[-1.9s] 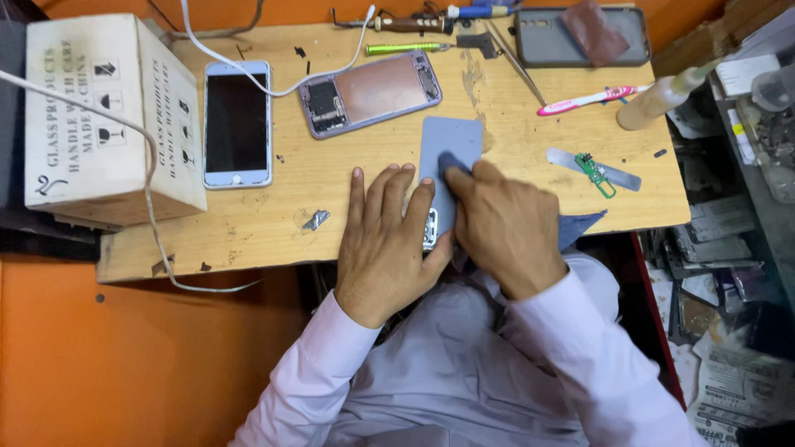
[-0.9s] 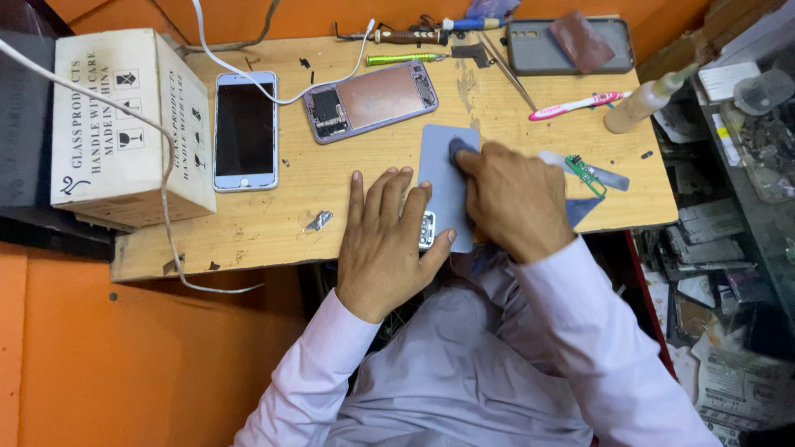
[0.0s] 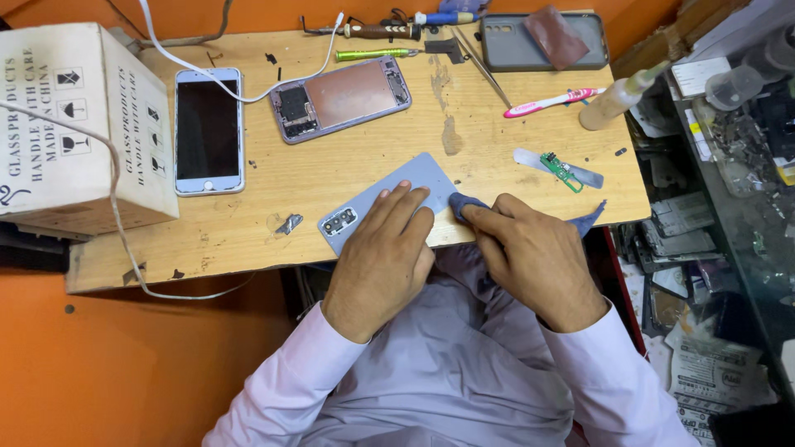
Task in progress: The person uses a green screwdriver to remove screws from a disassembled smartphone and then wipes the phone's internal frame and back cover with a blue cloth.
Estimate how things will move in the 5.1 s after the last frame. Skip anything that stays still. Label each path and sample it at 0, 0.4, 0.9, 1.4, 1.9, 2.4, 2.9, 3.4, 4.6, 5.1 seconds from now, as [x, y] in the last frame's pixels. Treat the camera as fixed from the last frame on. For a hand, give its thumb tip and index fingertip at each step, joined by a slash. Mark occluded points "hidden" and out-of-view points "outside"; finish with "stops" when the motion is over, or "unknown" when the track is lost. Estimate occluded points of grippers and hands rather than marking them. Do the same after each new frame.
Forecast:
blue cloth: [470, 207] [446, 174] [455, 197] [462, 199] [498, 359] [461, 241] [455, 242] [463, 246] [372, 223] [364, 206]
blue-grey phone back cover: [389, 206] [382, 209] [375, 212] [380, 214] [390, 206] [393, 205] [389, 204] [394, 210] [372, 187] [358, 179]
left hand: [429, 245]/[427, 217] [440, 251]/[426, 219] [440, 245]/[427, 216] [445, 249]/[429, 214] [460, 257]/[443, 202] [450, 221]/[444, 211] [444, 201]/[426, 197] [398, 307]/[392, 322] [339, 257]/[330, 230] [339, 254]/[326, 225]
right hand: [481, 237]/[469, 215] [454, 187]/[435, 170] [465, 218]/[454, 204] [475, 237]/[466, 221] [508, 320]/[499, 302] [470, 257]/[478, 224] [468, 255]/[478, 222] [467, 257]/[480, 224] [371, 255]/[358, 232] [361, 240]/[351, 221]

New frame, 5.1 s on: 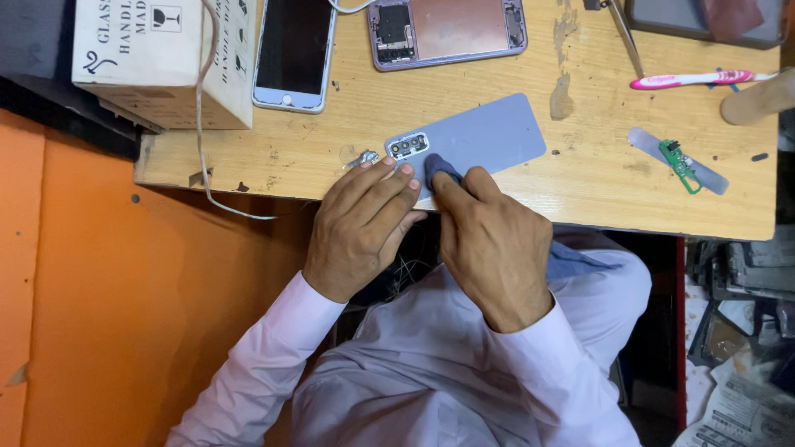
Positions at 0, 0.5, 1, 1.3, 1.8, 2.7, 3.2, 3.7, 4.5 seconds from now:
blue cloth: [441, 171] [446, 173] [456, 246] [442, 274] [487, 356] [656, 27] stops
blue-grey phone back cover: [467, 145] [469, 150] [469, 175] [476, 177] [476, 177] [479, 189] [505, 171] [520, 148] [418, 122]
left hand: [419, 217]/[416, 185] [422, 217]/[416, 185] [418, 222]/[405, 198] [411, 224]/[409, 195] [472, 323]/[473, 295] [413, 240]/[415, 219] [405, 158]/[399, 127] [409, 152]/[410, 134] [322, 126]/[315, 108]
right hand: [449, 209]/[442, 187] [451, 212]/[444, 190] [453, 230]/[449, 204] [454, 267]/[449, 245] [502, 327]/[486, 317] [497, 212]/[508, 152] [500, 220]/[541, 151] [507, 196]/[553, 129] [417, 155]/[435, 118]

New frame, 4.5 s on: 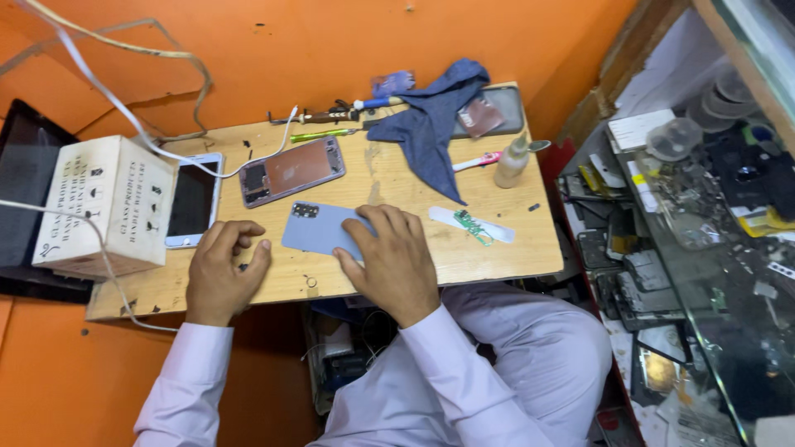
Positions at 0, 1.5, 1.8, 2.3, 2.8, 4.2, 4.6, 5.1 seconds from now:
blue cloth: [429, 122] [533, 394] [481, 407] [489, 424] [462, 399] [386, 249] stops
blue-grey phone back cover: [330, 232] [389, 265] stops
disassembled phone frame with copper panel: [292, 171] [292, 171] [292, 171] [292, 171] [292, 171] [326, 199] [324, 198] [331, 198]
left hand: [264, 246]/[256, 233] [486, 410]/[464, 363] [457, 428]/[448, 414] outside/[450, 425] [443, 408]/[426, 371] [357, 238]/[334, 185] [357, 236]/[333, 180] [357, 239]/[336, 186]
right hand: [337, 256]/[346, 226] [565, 395]/[553, 365] [506, 416]/[506, 391] [473, 429]/[475, 387] [492, 378]/[478, 382] [380, 231]/[366, 218] stops

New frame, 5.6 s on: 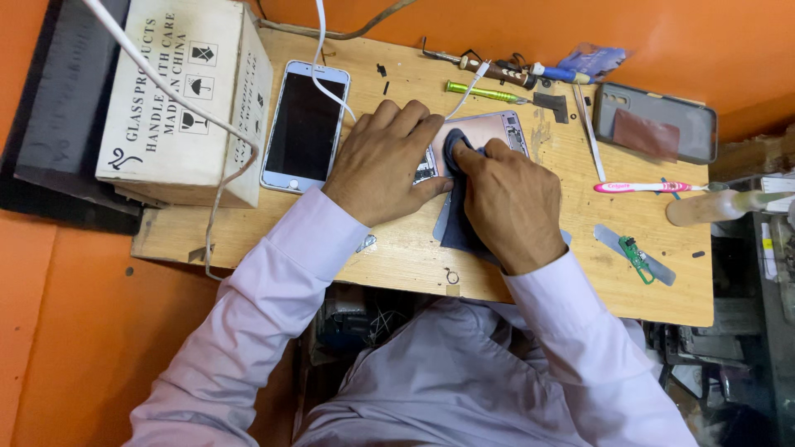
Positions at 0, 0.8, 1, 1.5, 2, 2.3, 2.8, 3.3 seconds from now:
blue cloth: [458, 205] [471, 227] [462, 200] [477, 225] [461, 215] [464, 219] [459, 211] [458, 231]
right hand: [479, 181]/[461, 164] [488, 182]/[471, 164] [487, 174]/[472, 159] [497, 175]/[478, 157] [479, 184]/[461, 172] [477, 185]/[457, 167] [478, 173]/[460, 158] [484, 193]/[462, 176]

